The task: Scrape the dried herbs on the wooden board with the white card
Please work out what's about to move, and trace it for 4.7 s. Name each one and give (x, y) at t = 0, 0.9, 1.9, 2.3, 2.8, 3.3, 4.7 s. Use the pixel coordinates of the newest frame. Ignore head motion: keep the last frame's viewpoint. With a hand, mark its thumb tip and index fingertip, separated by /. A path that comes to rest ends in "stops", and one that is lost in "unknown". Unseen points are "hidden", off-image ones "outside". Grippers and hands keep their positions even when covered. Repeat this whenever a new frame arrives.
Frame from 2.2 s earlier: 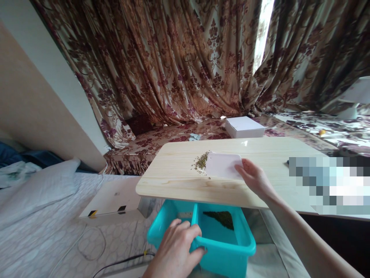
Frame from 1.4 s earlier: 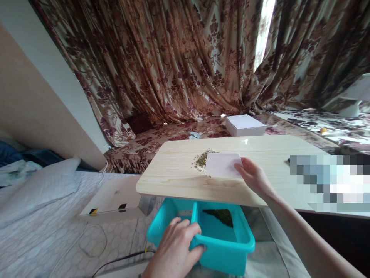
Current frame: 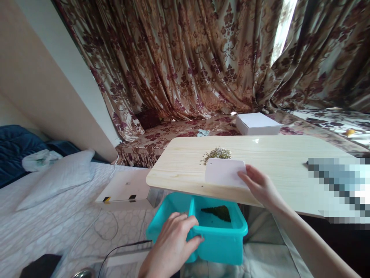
white plastic card: (225, 172) (259, 166) (254, 165) (249, 166) (237, 189) (234, 164) (250, 167)
teal two-compartment plastic bin: (198, 225) (244, 240) (250, 242) (250, 243) (248, 239) (242, 226) (241, 230)
left hand: (199, 237)/(198, 234) (247, 260)/(242, 250) (253, 265)/(246, 251) (251, 263)/(246, 251) (252, 264)/(244, 248) (238, 246)/(238, 240) (245, 260)/(239, 242)
right hand: (238, 171)/(236, 170) (275, 169)/(275, 168) (268, 168)/(268, 168) (260, 167)/(262, 168) (252, 186)/(250, 186) (246, 165)/(246, 166) (262, 172)/(262, 171)

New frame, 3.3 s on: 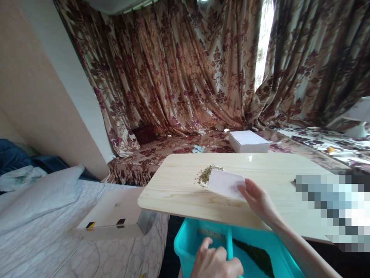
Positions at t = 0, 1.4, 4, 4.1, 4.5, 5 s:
white plastic card: (226, 184) (240, 186) (231, 186) (230, 190) (222, 210) (251, 175)
teal two-compartment plastic bin: (238, 254) (237, 259) (238, 263) (237, 264) (237, 265) (217, 257)
left hand: outside/(235, 273) outside/(235, 275) outside outside outside outside/(215, 274)
right hand: (237, 185)/(237, 185) (252, 193)/(252, 191) (241, 193)/(242, 194) unknown

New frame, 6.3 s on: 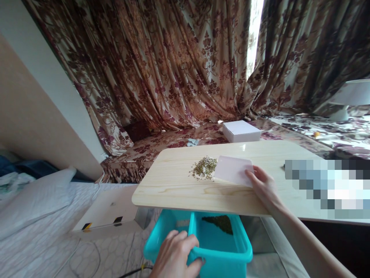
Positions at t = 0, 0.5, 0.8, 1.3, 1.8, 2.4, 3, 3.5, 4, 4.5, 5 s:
white plastic card: (233, 171) (231, 170) (227, 172) (230, 172) (229, 171) (225, 172) (232, 181) (226, 175) (220, 176) (238, 196) (212, 185)
teal two-compartment plastic bin: (198, 244) (198, 244) (198, 244) (197, 245) (196, 244) (196, 242) (195, 242) (194, 242) (192, 242) (191, 242) (186, 243)
left hand: (196, 259)/(198, 253) (198, 264)/(197, 255) (198, 264)/(198, 254) (198, 264)/(197, 253) (195, 259)/(196, 251) (193, 258)/(195, 251) (194, 257)/(195, 250) (193, 258)/(194, 250) (192, 257)/(191, 250) (193, 255)/(192, 248) (188, 257)/(186, 248)
right hand: (245, 170)/(243, 167) (243, 170)/(242, 167) (238, 170)/(237, 168) (242, 170)/(240, 168) (240, 171)/(238, 169) (236, 170)/(234, 169) (245, 179)/(243, 176) (237, 174)/(235, 172) (230, 174)/(228, 172) (252, 197)/(252, 193) (222, 183)/(220, 182)

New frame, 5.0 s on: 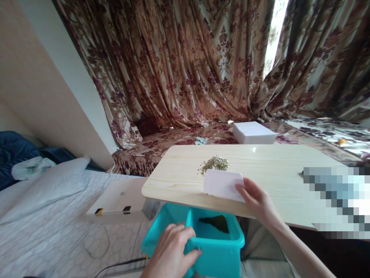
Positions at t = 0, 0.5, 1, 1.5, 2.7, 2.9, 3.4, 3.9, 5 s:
white plastic card: (224, 185) (249, 175) (245, 175) (247, 173) (252, 168) (252, 168) (253, 172) (253, 171) (255, 174)
teal two-compartment plastic bin: (194, 239) (214, 242) (216, 243) (205, 243) stops
left hand: (196, 253)/(194, 243) (216, 269)/(213, 257) (215, 271)/(213, 258) (207, 262)/(206, 254) stops
right hand: (235, 184)/(232, 182) (263, 176)/(262, 174) (258, 174)/(257, 173) (260, 173)/(260, 172) (265, 168)/(264, 165) (266, 169)/(265, 166) (266, 172)/(264, 169) (265, 172)/(263, 170) (268, 172)/(266, 171)

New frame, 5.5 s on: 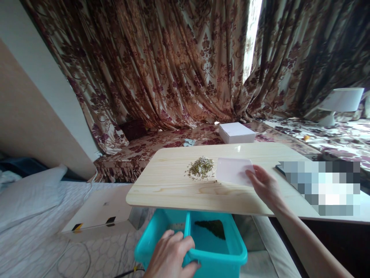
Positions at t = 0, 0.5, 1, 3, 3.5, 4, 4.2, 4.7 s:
white plastic card: (235, 171) (235, 175) (237, 177) (248, 175) (246, 172) (245, 170) (244, 169) (238, 173)
teal two-compartment plastic bin: (191, 243) (191, 244) (191, 243) hidden hidden (212, 230) (217, 232) (230, 242)
right hand: (246, 170)/(245, 168) (246, 173)/(245, 172) (249, 179)/(248, 177) (260, 175)/(259, 174) unknown

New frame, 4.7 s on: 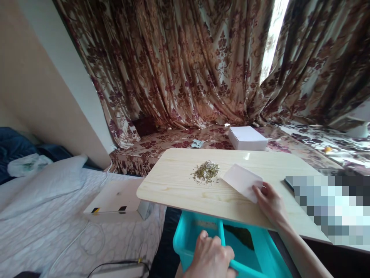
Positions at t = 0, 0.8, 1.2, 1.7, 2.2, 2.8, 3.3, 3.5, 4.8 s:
white plastic card: (242, 182) (233, 188) (232, 188) (231, 192) (224, 200) (238, 187) (228, 186) (224, 191) (217, 187)
left hand: (231, 269)/(228, 262) (231, 259)/(227, 252) (230, 261)/(227, 254) (232, 258)/(229, 253) (231, 257)/(226, 256) (230, 260)/(226, 258) (230, 259)/(226, 258) (231, 260)/(226, 256) (229, 259)/(225, 254)
right hand: (253, 185)/(253, 183) (245, 191)/(246, 190) (243, 192)/(245, 189) (241, 195)/(243, 192) (235, 202)/(237, 199) (249, 192)/(252, 189) (239, 190)/(240, 187) (234, 194)/(237, 192) (227, 191)/(229, 189)

